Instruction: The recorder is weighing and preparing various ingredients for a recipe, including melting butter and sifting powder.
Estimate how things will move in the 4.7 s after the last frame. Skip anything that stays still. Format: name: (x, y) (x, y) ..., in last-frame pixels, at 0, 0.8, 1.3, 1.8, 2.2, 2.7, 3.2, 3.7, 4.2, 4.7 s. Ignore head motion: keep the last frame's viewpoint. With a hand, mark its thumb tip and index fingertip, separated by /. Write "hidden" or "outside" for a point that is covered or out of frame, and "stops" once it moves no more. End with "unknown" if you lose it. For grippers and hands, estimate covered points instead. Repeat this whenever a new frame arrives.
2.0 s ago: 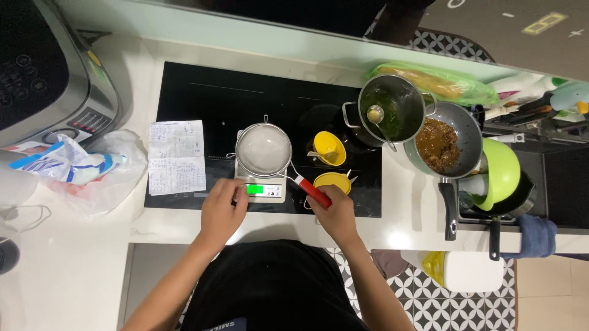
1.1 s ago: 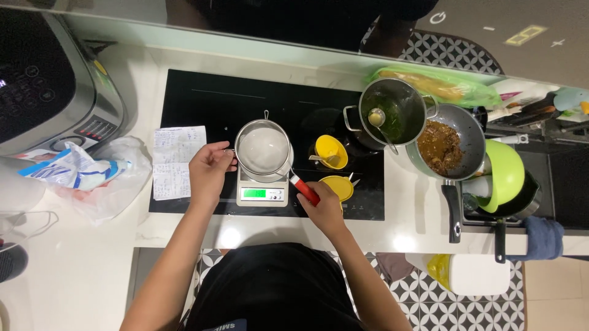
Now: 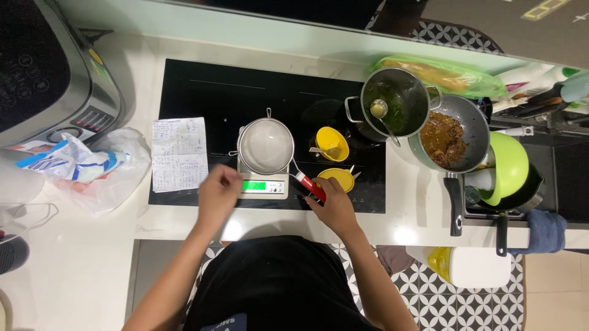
left hand: (240, 180)/(238, 179) (249, 193)/(248, 190) (273, 215)/(276, 192) (275, 216)/(277, 192) (276, 216)/(278, 191) (275, 216)/(277, 191) (263, 218)/(263, 205) (246, 215)/(240, 216) (251, 216)/(247, 215) (254, 224)/(253, 217)
right hand: (307, 199)/(314, 180) (309, 197)/(314, 179) (309, 196)/(314, 179) (308, 196)/(314, 177) (309, 196)/(314, 178) (303, 198)/(314, 173) (292, 202)/(310, 168) (307, 198)/(313, 176) (312, 190)/(320, 179) (299, 192)/(307, 181)

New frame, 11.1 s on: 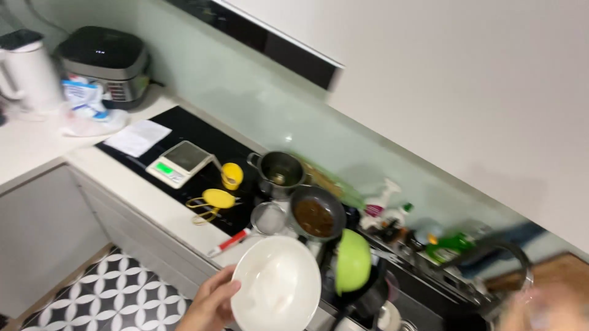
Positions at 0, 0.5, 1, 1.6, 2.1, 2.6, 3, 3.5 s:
metal sieve with red handle: (268, 219) (268, 219) (268, 219) (268, 219) (268, 219) (263, 212) (218, 154) (185, 128)
large white bowl: (276, 284) (197, 226) (137, 183) (185, 142) stops
right hand: (523, 302)/(521, 293) (206, 258)/(214, 242) (218, 174)/(241, 161) (224, 195)/(239, 197) (217, 202)/(228, 201) (219, 230)/(229, 233) (196, 174)/(204, 174) (182, 146)/(191, 144)

